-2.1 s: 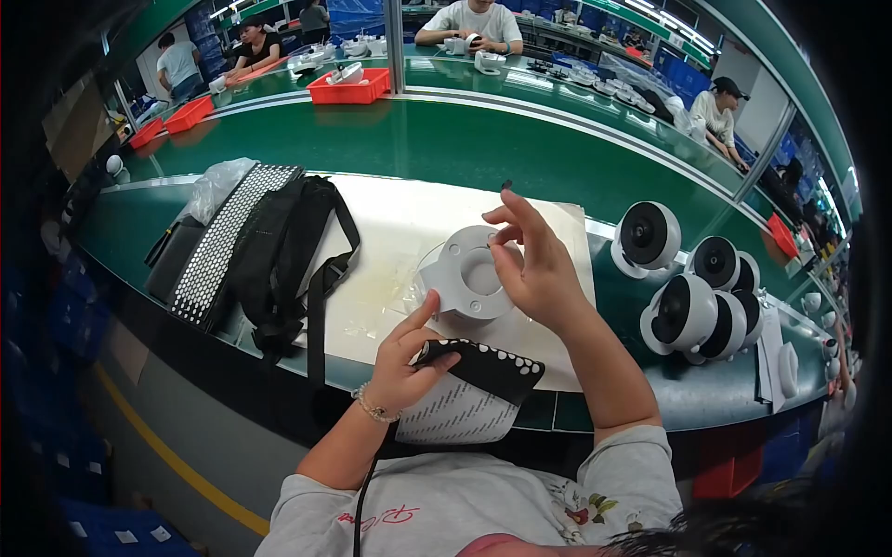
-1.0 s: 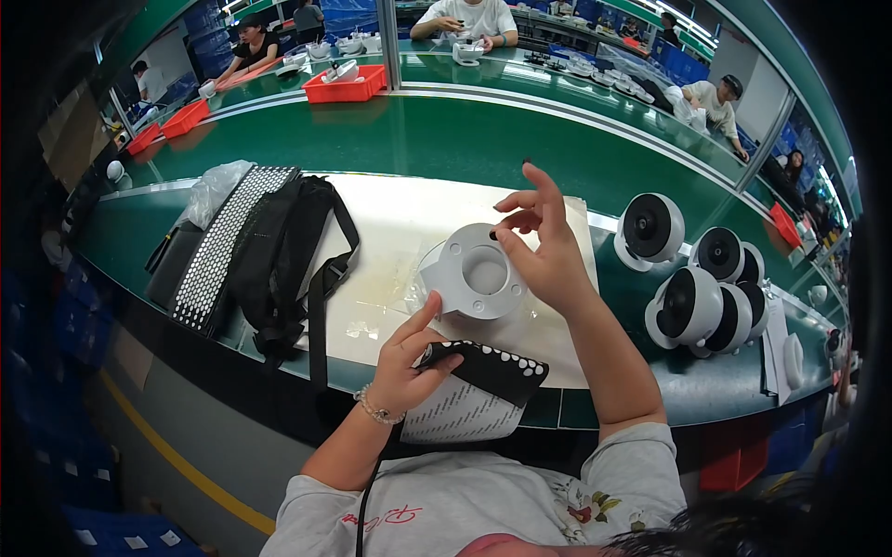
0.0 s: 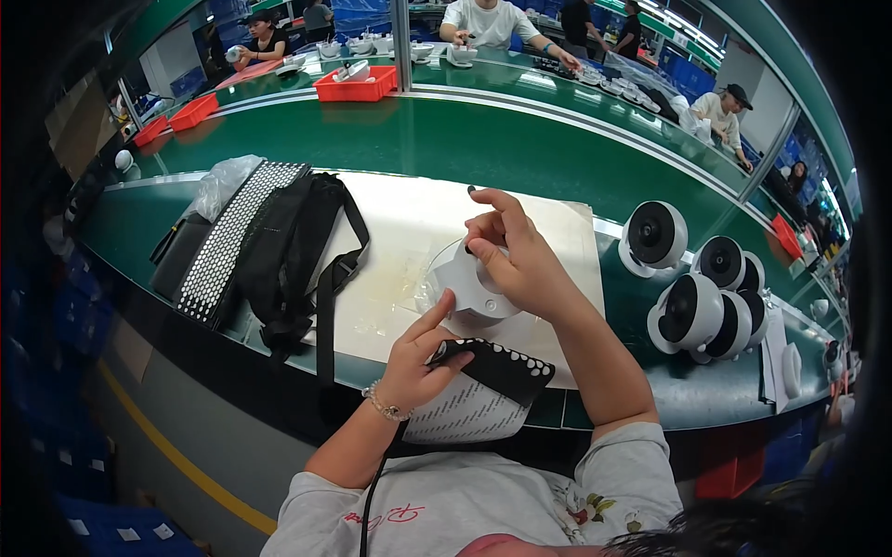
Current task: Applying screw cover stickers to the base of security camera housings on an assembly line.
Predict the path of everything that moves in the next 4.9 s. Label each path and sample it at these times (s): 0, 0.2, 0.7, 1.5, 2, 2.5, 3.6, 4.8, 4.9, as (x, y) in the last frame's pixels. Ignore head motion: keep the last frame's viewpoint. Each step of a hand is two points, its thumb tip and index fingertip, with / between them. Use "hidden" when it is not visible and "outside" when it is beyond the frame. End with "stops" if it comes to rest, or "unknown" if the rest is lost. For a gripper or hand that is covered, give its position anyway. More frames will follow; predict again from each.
right hand: (481, 244)/(477, 199) (485, 248)/(476, 208) (498, 307)/(501, 299) (497, 307)/(499, 304) (510, 334)/(506, 313) (482, 356)/(482, 347) (561, 293)/(555, 267) (555, 233)/(569, 217) (565, 263)/(590, 243)

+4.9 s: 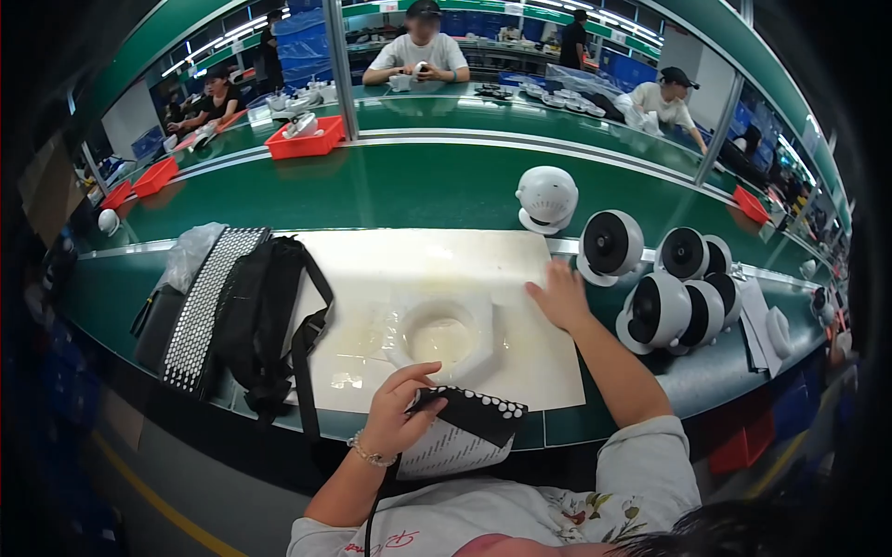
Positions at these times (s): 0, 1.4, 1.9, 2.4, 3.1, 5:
black dot sticker sheet with white backing: (461, 426) (437, 404) (442, 402) (438, 411) (439, 403) (451, 420)
white round camera housing: (610, 245) (610, 245) (610, 245) (437, 324) (446, 323) (446, 323)
left hand: (441, 403)/(432, 392) (391, 380)/(384, 382) (416, 394)/(393, 372) (409, 399)/(388, 382) (408, 401)/(385, 377) (424, 410)/(414, 412)
right hand: (529, 286)/(551, 261) (473, 407)/(477, 365) (473, 380)/(469, 351) (467, 323)/(470, 289) (470, 388)/(470, 350) (464, 403)/(458, 373)

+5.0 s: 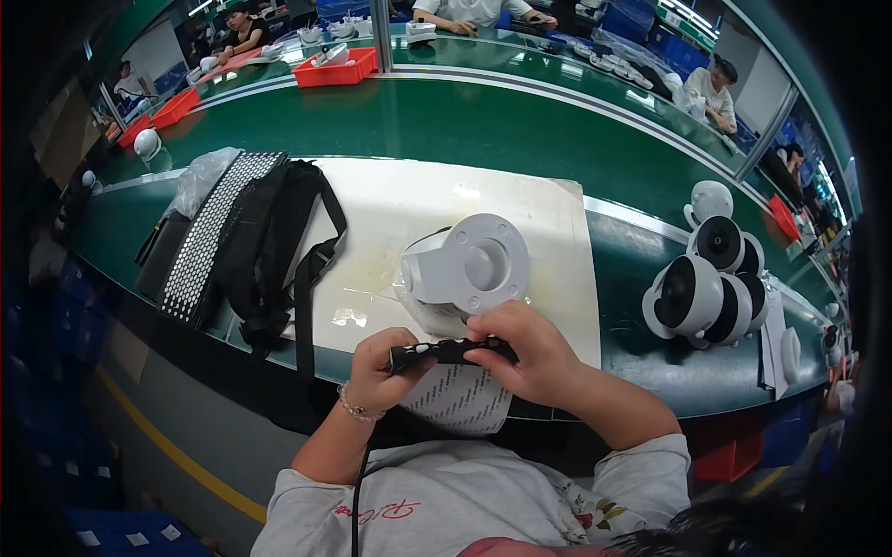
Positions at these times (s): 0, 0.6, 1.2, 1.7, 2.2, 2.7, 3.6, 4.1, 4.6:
left hand: (426, 360)/(416, 361) (433, 361)/(420, 363) (439, 360)/(423, 360) (440, 364)/(421, 366) (446, 364)/(425, 362) (449, 363)/(430, 358) (439, 356)/(430, 353) (434, 354)/(434, 345) (437, 362)/(435, 358)
right hand: (472, 359)/(470, 324) (473, 363)/(476, 346) (513, 234)/(527, 172) (516, 241)/(514, 176) (471, 237)/(480, 177) (484, 249)/(462, 216) (482, 325)/(487, 305) (476, 350)/(477, 330) (468, 363)/(467, 356)

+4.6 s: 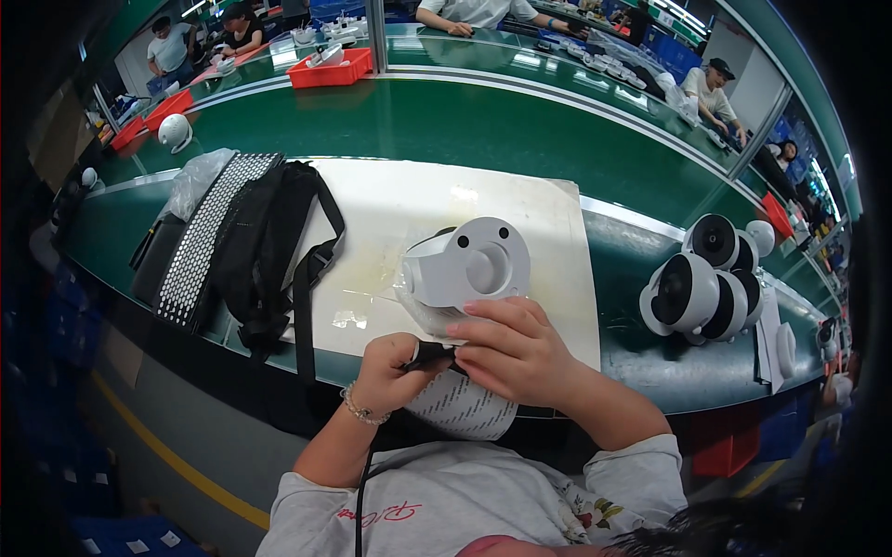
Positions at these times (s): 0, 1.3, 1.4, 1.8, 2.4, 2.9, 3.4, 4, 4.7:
black dot sticker sheet with white backing: (457, 384) (472, 378) (472, 378) (469, 381) (466, 384) (472, 383) (474, 390) (473, 391) (448, 363)
white round camera housing: (467, 267) (467, 267) (467, 267) (526, 219) (595, 133) (639, 151) stops
white round camera housing: (682, 292) (682, 292) (682, 292) (682, 292) (682, 292) (682, 292) (684, 293) (557, 273) (464, 265)
left hand: (439, 363)/(437, 359) (445, 364)/(442, 350) (445, 363)/(440, 348) (440, 367)/(428, 356) (438, 376)/(429, 359) (447, 373)/(438, 359) (446, 378)/(439, 365) (442, 376)/(437, 362) (421, 343)/(412, 333)
right hand: (471, 363)/(471, 356) (523, 313)/(525, 295) (521, 312)/(523, 288) (545, 221)/(534, 215) (538, 161)/(537, 158) (515, 203)/(529, 185) (625, 338)/(653, 316) (582, 251)/(580, 232) (494, 358)/(502, 319)

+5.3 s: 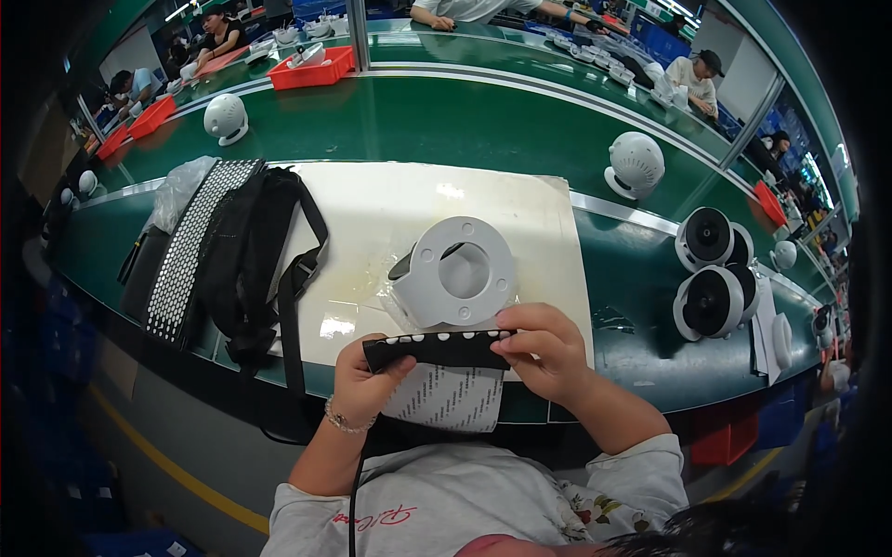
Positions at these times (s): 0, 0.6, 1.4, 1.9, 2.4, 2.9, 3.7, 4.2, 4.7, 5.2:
black dot sticker sheet with white backing: (440, 369) (441, 380) (453, 381) (456, 381) (457, 381) (457, 382) (457, 382) (458, 384) (452, 383) (441, 385)
left hand: (414, 359)/(402, 360) (425, 368)/(414, 368) (425, 367)/(412, 359) (430, 370)/(416, 361) (430, 369)/(416, 360) (429, 371)/(420, 358) (430, 372)/(426, 357) (430, 368)/(424, 357) (427, 367)/(419, 359) (424, 368)/(411, 363)
right hand: (493, 352)/(506, 334) (482, 369)/(485, 375) (493, 234)/(514, 161) (481, 225)/(498, 151) (489, 238)/(482, 183) (482, 245)/(469, 197) (466, 298)/(452, 282) (475, 316)/(473, 313) (477, 345)/(477, 310) (461, 366)/(463, 353)

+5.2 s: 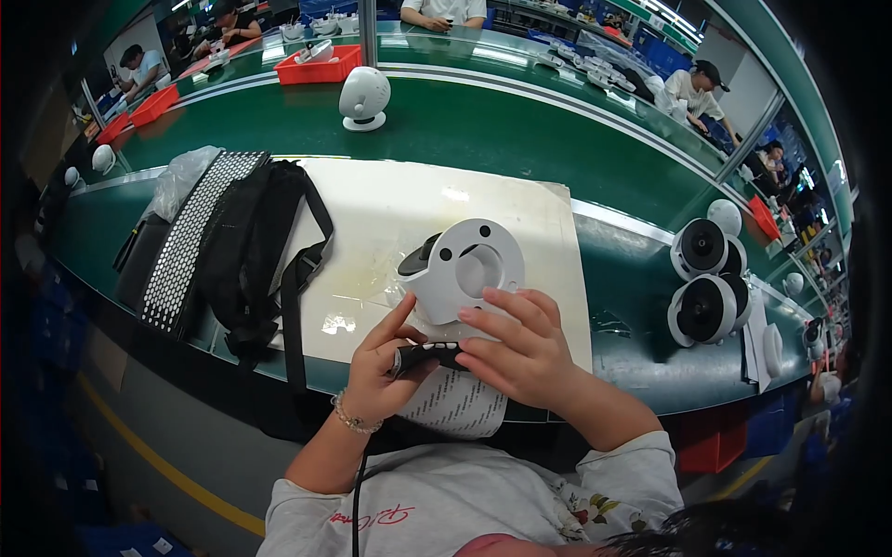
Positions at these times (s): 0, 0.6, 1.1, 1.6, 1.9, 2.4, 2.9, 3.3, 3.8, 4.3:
black dot sticker sheet with white backing: (449, 382) (466, 385) (466, 385) (441, 382) (395, 359) (393, 360) (392, 363) (387, 359) stops
white round camera housing: (461, 272) (461, 272) (461, 272) (478, 256) (595, 155) (578, 148) (613, 184) (613, 184) (613, 184) (635, 217)
white round camera housing: (364, 97) (364, 97) (364, 97) (364, 97) (364, 97) (364, 97) (459, 85) (485, 98) (478, 261) (445, 283)
left hand: (431, 365)/(419, 359) (437, 373)/(430, 363) (435, 374)/(429, 365) (406, 372)/(395, 357) (365, 341)/(346, 301) (362, 350)/(347, 319) (363, 355)/(350, 334) (356, 346)/(343, 330) (352, 336)/(344, 318) (350, 333)/(342, 317)
right hand: (470, 363)/(473, 350) (518, 291)/(518, 289) (517, 292)/(524, 279) (547, 236)/(525, 241) (585, 171)/(585, 170) (544, 179)/(552, 188) (437, 151)/(448, 133) (471, 147)/(473, 136) (491, 230)/(483, 218) (629, 238)/(671, 225)

